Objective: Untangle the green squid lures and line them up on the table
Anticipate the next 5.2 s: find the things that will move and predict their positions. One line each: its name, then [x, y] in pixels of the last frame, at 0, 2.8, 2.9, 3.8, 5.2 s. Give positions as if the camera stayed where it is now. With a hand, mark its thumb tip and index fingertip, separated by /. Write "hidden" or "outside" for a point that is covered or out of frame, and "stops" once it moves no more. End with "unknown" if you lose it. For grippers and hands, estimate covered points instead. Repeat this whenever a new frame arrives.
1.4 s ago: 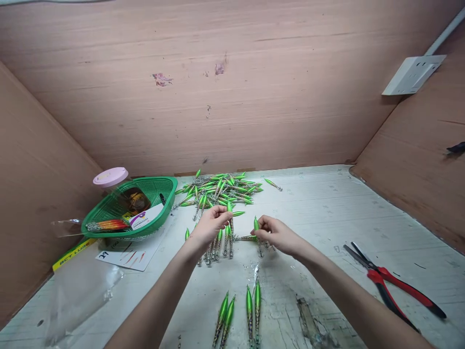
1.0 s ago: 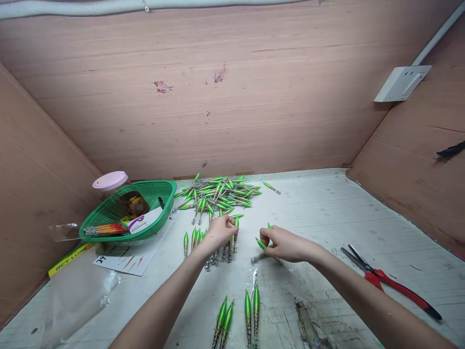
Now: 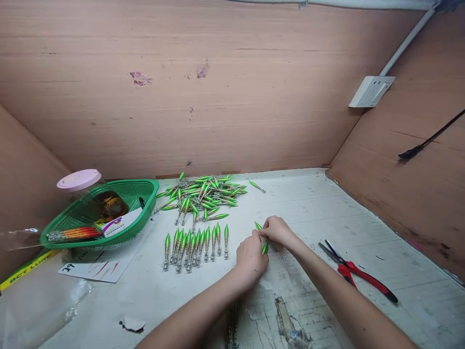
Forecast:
green squid lure: [262, 236] [241, 239] stops
green squid lure: hidden hidden hidden [187, 220] [241, 246]
green squid lure: hidden hidden hidden [190, 219] [248, 235]

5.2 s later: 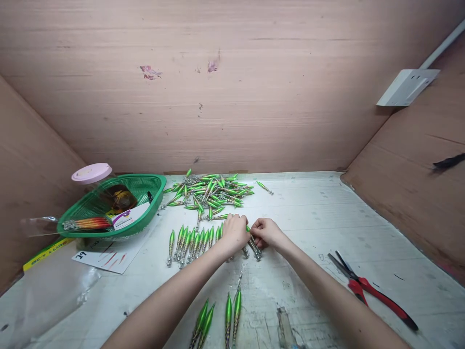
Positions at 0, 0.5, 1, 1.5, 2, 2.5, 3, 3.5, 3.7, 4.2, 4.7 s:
green squid lure: [264, 187] [264, 187] [267, 191] [267, 213] [264, 222] [264, 226] [265, 237] [270, 238] [279, 231] [243, 318] [241, 313]
green squid lure: hidden hidden [228, 201] [214, 200] [220, 201] [238, 217] [254, 235] [259, 235] [264, 232] [259, 239] [259, 239]
left hand: [245, 233]/[247, 227] [225, 215]/[230, 213] [223, 207]/[229, 203] [215, 202]/[219, 197] [219, 198]/[223, 195] [237, 210]/[239, 203] [255, 229]/[258, 217] [259, 230]/[261, 216] [261, 227]/[264, 214] [253, 224]/[249, 214] [204, 214]/[208, 209]
right hand: [250, 232]/[252, 231] [267, 189]/[264, 191] [269, 194]/[265, 191] [264, 217]/[270, 218] [261, 225]/[265, 224] [265, 219]/[259, 221] [265, 228]/[262, 229] [271, 228]/[264, 227] [280, 223]/[278, 224] [246, 304]/[251, 300] [245, 193]/[239, 196]

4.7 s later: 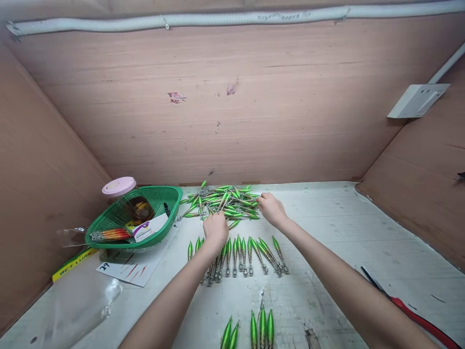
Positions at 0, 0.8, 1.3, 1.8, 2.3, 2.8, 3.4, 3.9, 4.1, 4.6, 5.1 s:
green squid lure: hidden [226, 192] [224, 197] [255, 232] [261, 242] [277, 246] [284, 258] [284, 258] [284, 258] [284, 258] hidden
green squid lure: hidden [263, 195] [265, 185] [275, 239] [277, 250] [296, 244] [289, 261] [291, 261] [291, 261] [291, 261] hidden
green squid lure: hidden hidden hidden hidden hidden hidden hidden [251, 224] [249, 219] [249, 225] [263, 233]
green squid lure: hidden [263, 231] [263, 231] [263, 231] [263, 231] [263, 231] [263, 231] [270, 237] [268, 238] [276, 228] [291, 236]
left hand: [222, 226]/[225, 221] [224, 193]/[224, 187] [224, 197]/[220, 191] [254, 223]/[255, 210] [263, 237]/[261, 223] [279, 241]/[271, 223] [260, 232]/[259, 225] [248, 230]/[251, 226] [243, 220]/[245, 216] [251, 219]/[249, 214] [268, 228]/[258, 223]
right hand: [262, 205]/[256, 208] [263, 188]/[269, 192] [270, 182]/[273, 186] [272, 214]/[269, 217] [276, 222]/[273, 225] [281, 225]/[287, 228] [284, 240]/[283, 241] [274, 230]/[271, 233] [273, 233]/[272, 236] [272, 228]/[273, 228] [293, 232]/[281, 222]

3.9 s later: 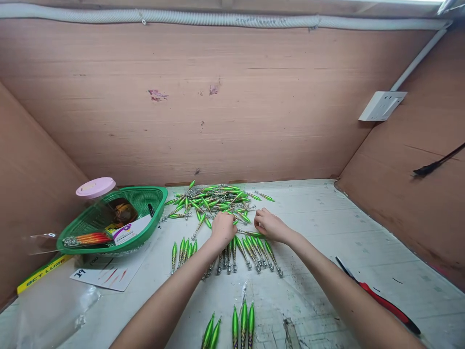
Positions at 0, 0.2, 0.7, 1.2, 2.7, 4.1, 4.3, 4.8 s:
green squid lure: [235, 222] [233, 217] [230, 223] [243, 229] [273, 255] hidden hidden hidden
green squid lure: [252, 234] [251, 234] [257, 224] [267, 231] [257, 312] stops
green squid lure: [264, 196] [264, 196] [264, 196] [264, 196] [264, 196] [264, 196] [265, 194] [274, 203]
left hand: [233, 228]/[236, 224] [228, 218]/[229, 215] [232, 216]/[231, 212] [247, 225]/[240, 220] [259, 249]/[260, 242] [216, 219]/[219, 216] [209, 210]/[214, 207] [200, 209]/[204, 203]
right hand: [258, 227]/[255, 230] [257, 230]/[256, 232] [255, 225]/[256, 225] [270, 228]/[261, 218] [277, 257]/[280, 258] [268, 200]/[266, 200] [270, 198]/[269, 198] [283, 196]/[285, 199]

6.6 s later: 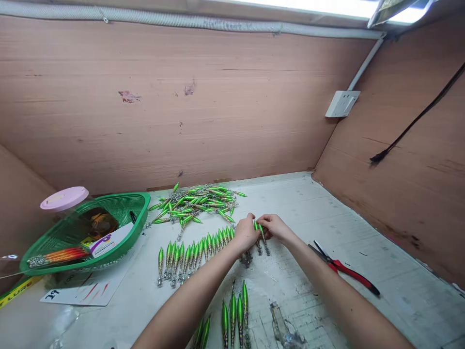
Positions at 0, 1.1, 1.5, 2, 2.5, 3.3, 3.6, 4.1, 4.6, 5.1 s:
green squid lure: [262, 236] [255, 242] [255, 242] [255, 242] hidden hidden hidden hidden hidden hidden
green squid lure: hidden [223, 215] [219, 219] [210, 220] [219, 217] [266, 235] [261, 241] [265, 242] [265, 242] hidden
green squid lure: hidden hidden [229, 211] [236, 201] [265, 199] [290, 212] [289, 220] hidden hidden hidden
green squid lure: hidden hidden hidden [235, 217] [254, 216] [287, 237] [293, 239] [290, 242] [279, 240] [269, 256]
left hand: [257, 232]/[255, 218] [223, 216]/[224, 219] [220, 211]/[218, 213] [218, 217]/[215, 216] [223, 218]/[212, 209] [264, 231]/[262, 218] [260, 234]/[259, 229] [247, 233]/[245, 227] [236, 254]/[238, 249] [283, 269]/[279, 267]
right hand: [255, 221]/[258, 225] [232, 217]/[234, 218] [227, 222]/[230, 220] [238, 198]/[242, 198] [269, 197]/[269, 194] [291, 208]/[290, 204] [291, 213]/[284, 209] [284, 231]/[284, 231] [275, 232]/[278, 230] [270, 242]/[276, 239]

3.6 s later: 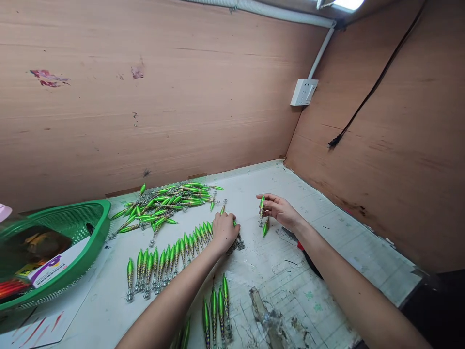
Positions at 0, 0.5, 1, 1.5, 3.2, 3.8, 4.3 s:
green squid lure: [266, 226] [265, 229] [255, 229] [241, 248] hidden [254, 230] [254, 230]
green squid lure: hidden hidden hidden hidden [217, 203] [212, 208] [225, 217]
green squid lure: [223, 208] [223, 208] [223, 208] [223, 208] [231, 210] [242, 202] [241, 216]
left hand: [237, 226]/[235, 221] [222, 228]/[221, 222] [212, 251]/[214, 246] [252, 259]/[251, 257] [216, 204]/[210, 206] [212, 195]/[206, 195] [229, 211]/[226, 209]
right hand: [263, 202]/[257, 199] [259, 220]/[259, 220] [250, 222]/[253, 219] [241, 235]/[247, 230] [236, 211]/[237, 209] [243, 197]/[247, 196] [243, 211]/[241, 207]

